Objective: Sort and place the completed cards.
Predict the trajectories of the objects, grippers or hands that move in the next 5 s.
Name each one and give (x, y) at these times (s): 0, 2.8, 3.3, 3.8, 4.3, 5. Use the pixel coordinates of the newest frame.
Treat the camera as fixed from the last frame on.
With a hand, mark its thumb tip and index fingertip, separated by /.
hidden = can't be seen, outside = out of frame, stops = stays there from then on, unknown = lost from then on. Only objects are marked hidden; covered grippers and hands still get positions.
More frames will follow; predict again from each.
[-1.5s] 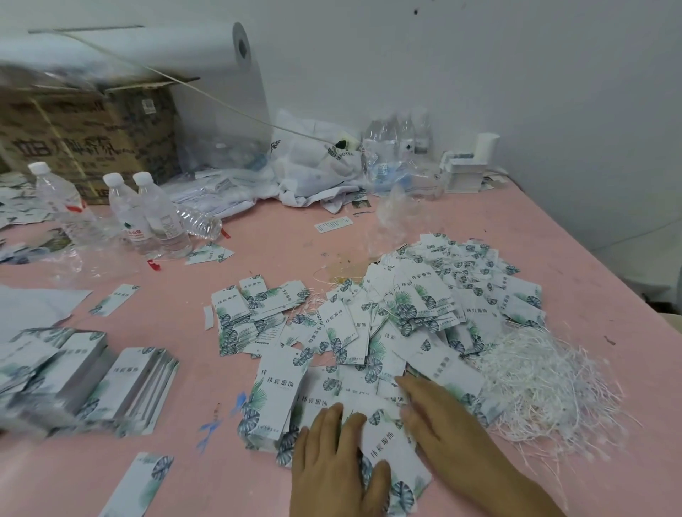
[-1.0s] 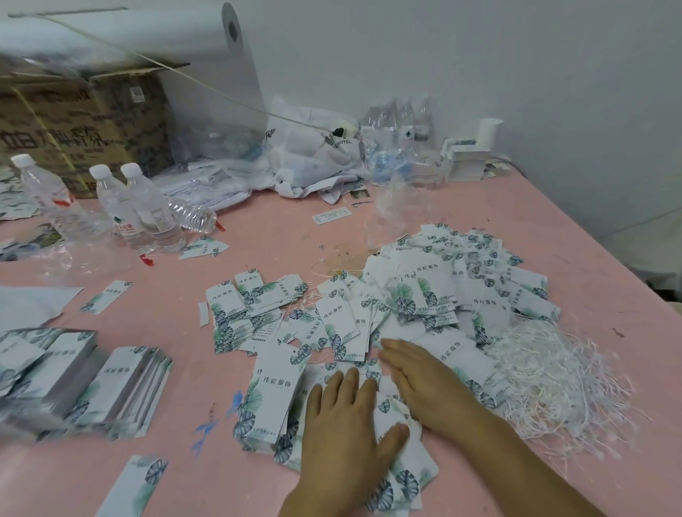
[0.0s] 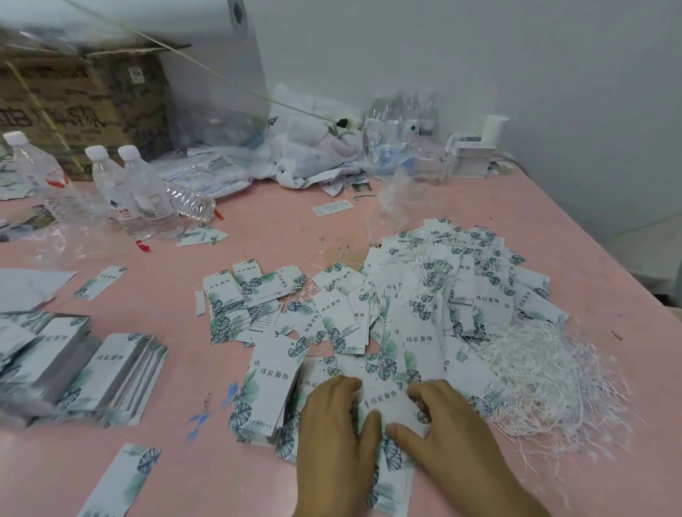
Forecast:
leaf-print tag cards (set 1): (392, 416) hidden (374, 404) (380, 435) (378, 444) (357, 418)
white tag string (1): hidden hidden (459, 418) (461, 370) (399, 378) (401, 372)

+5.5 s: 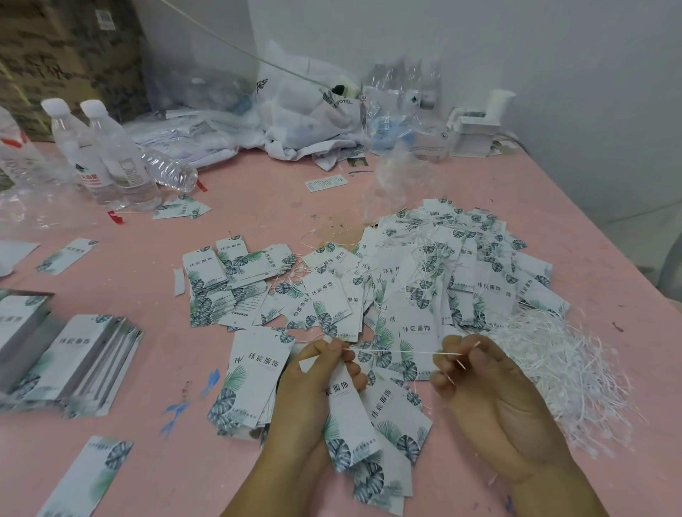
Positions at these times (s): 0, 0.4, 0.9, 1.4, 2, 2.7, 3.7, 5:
leaf-print tag cards (set 1): (343, 414) (355, 419) (391, 417) (386, 409) (393, 435) (349, 401) (375, 414) (398, 395)
white tag string (1): (403, 352) (478, 335) (406, 374) (411, 372) (409, 383) (383, 358) (396, 377) (414, 369)
left hand: (344, 342)/(347, 352) (343, 370)/(360, 348) (396, 376)/(405, 363) (407, 376)/(420, 362) (407, 387)/(410, 379) (350, 344)/(352, 343) (376, 398)/(377, 356) (404, 379)/(424, 363)
right hand: (477, 365)/(464, 352) (482, 346)/(485, 351) (405, 387)/(400, 389) (406, 382)/(403, 391) (411, 398)/(408, 407) (449, 365)/(436, 349) (396, 384)/(399, 384) (403, 383)/(411, 388)

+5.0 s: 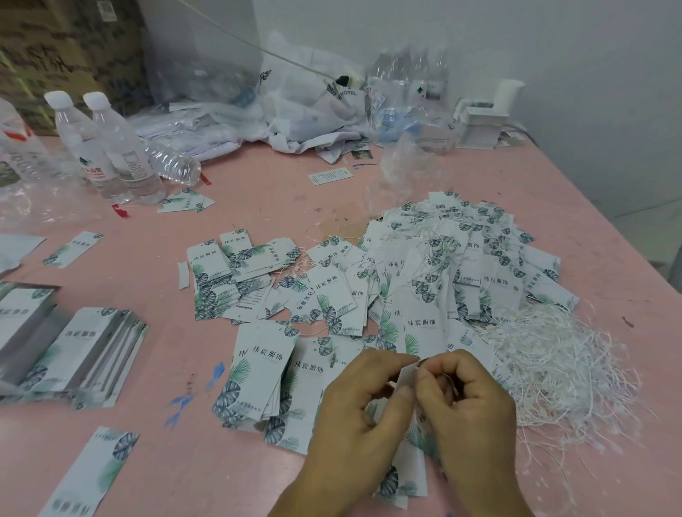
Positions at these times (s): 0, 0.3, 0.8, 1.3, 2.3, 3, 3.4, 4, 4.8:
leaf-print tag cards (set 1): (403, 389) (399, 415) (378, 400) (371, 397) (384, 402) (444, 438) (445, 431) (443, 396) (403, 409)
white tag string (1): (420, 364) (411, 364) (407, 357) (390, 360) (395, 363) (427, 391) (418, 398) (430, 357) (409, 366)
left hand: (409, 373)/(430, 357) (404, 379)/(412, 367) (370, 347)/(382, 362) (344, 343)/(362, 349) (316, 331)/(328, 330) (393, 359)/(394, 372) (403, 364)/(404, 362) (383, 410)/(395, 342) (373, 341)/(388, 355)
right hand: (408, 377)/(416, 382) (408, 381)/(409, 383) (427, 362)/(416, 351) (395, 401)/(400, 349) (455, 367)/(446, 356) (474, 361)/(451, 348) (426, 373)/(418, 351) (481, 345)/(483, 340) (441, 386)/(421, 357)

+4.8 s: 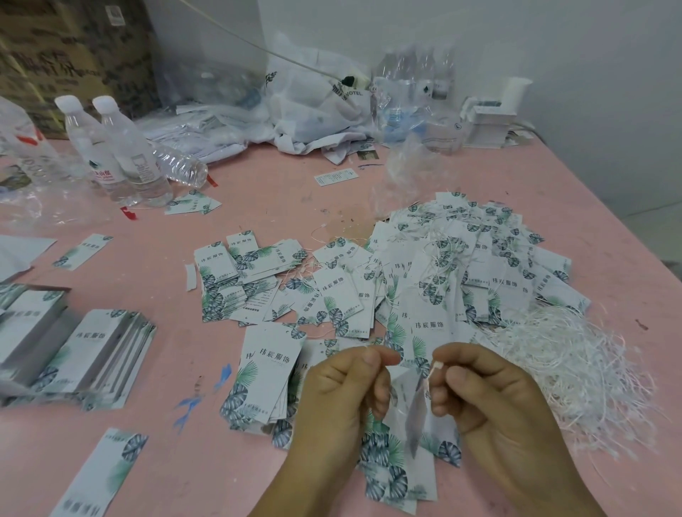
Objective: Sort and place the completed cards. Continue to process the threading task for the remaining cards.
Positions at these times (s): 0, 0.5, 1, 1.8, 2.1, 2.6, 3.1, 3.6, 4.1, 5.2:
leaf-print tag cards (set 1): (411, 414) (416, 428) (428, 436) (432, 439) (434, 439) (432, 442) (436, 440) (408, 424) (428, 395) (449, 258)
white tag string (1): (418, 370) (418, 379) (418, 382) (417, 388) (419, 388) (417, 389) (421, 391) (372, 378) (368, 355) hidden
left hand: (381, 345)/(395, 358) (409, 376)/(422, 376) (416, 383)/(420, 391) (422, 390)/(419, 404) (421, 391)/(428, 412) (418, 390)/(426, 417) (432, 394)/(435, 406) (377, 371)/(374, 377) (366, 349)/(363, 357) (397, 378)/(399, 352)
right hand: (451, 391)/(429, 361) (425, 373)/(421, 364) (422, 382)/(417, 371) (417, 387)/(410, 375) (422, 383)/(415, 373) (417, 388)/(410, 382) (424, 389)/(411, 373) (402, 419)/(389, 358) (411, 391)/(396, 362) (450, 253)/(443, 242)

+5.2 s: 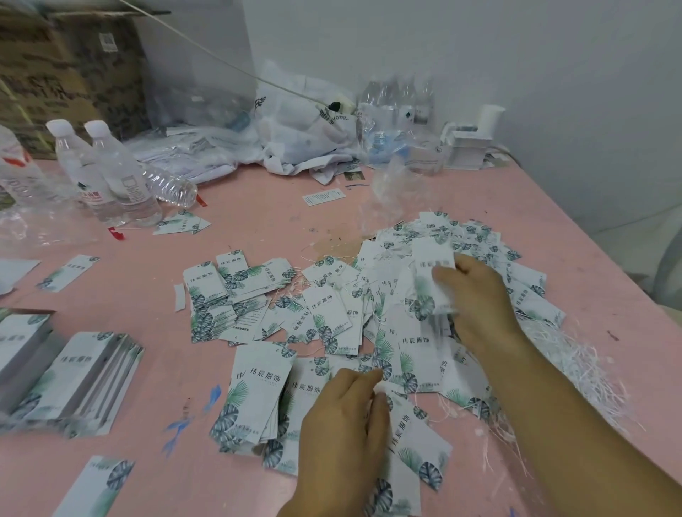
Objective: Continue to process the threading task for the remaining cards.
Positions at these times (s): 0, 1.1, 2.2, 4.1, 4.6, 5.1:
leaf-print tag cards (set 1): (433, 275) (411, 283) stops
leaf-print tag cards (set 2): (416, 443) (417, 424) (328, 377) hidden hidden (354, 400)
left hand: (386, 392)/(388, 367) (361, 387)/(371, 369) (309, 348)/(323, 328) unknown
right hand: (434, 270)/(427, 259) (406, 415)/(426, 408) (396, 439)/(397, 384) unknown

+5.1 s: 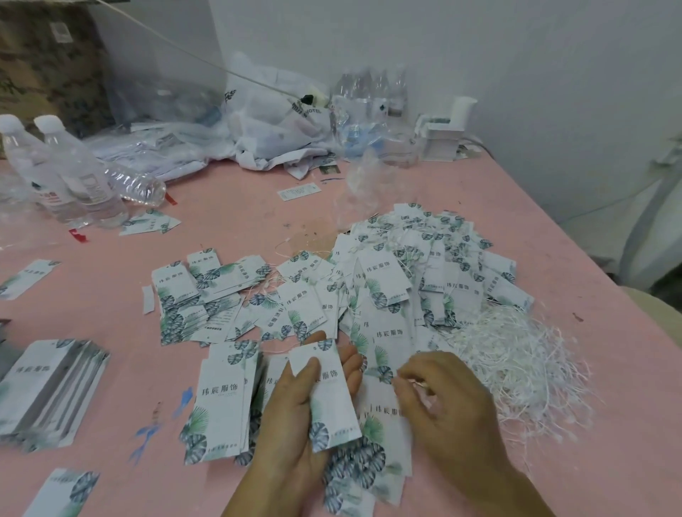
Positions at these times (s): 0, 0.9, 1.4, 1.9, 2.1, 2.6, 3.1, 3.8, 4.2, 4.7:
leaf-print tag cards (set 2): (326, 394) (332, 398) (336, 414) (339, 431) (327, 420) (349, 446) (356, 447) (341, 444) (344, 442) (350, 434)
white tag string (2): hidden (433, 395) (401, 385) (365, 374) (370, 364) (351, 379) (369, 385) (361, 386) (364, 380) (384, 371)
left hand: (289, 375)/(303, 352) (330, 359)/(344, 343) unknown
right hand: (389, 385)/(387, 385) (443, 386)/(442, 393) unknown

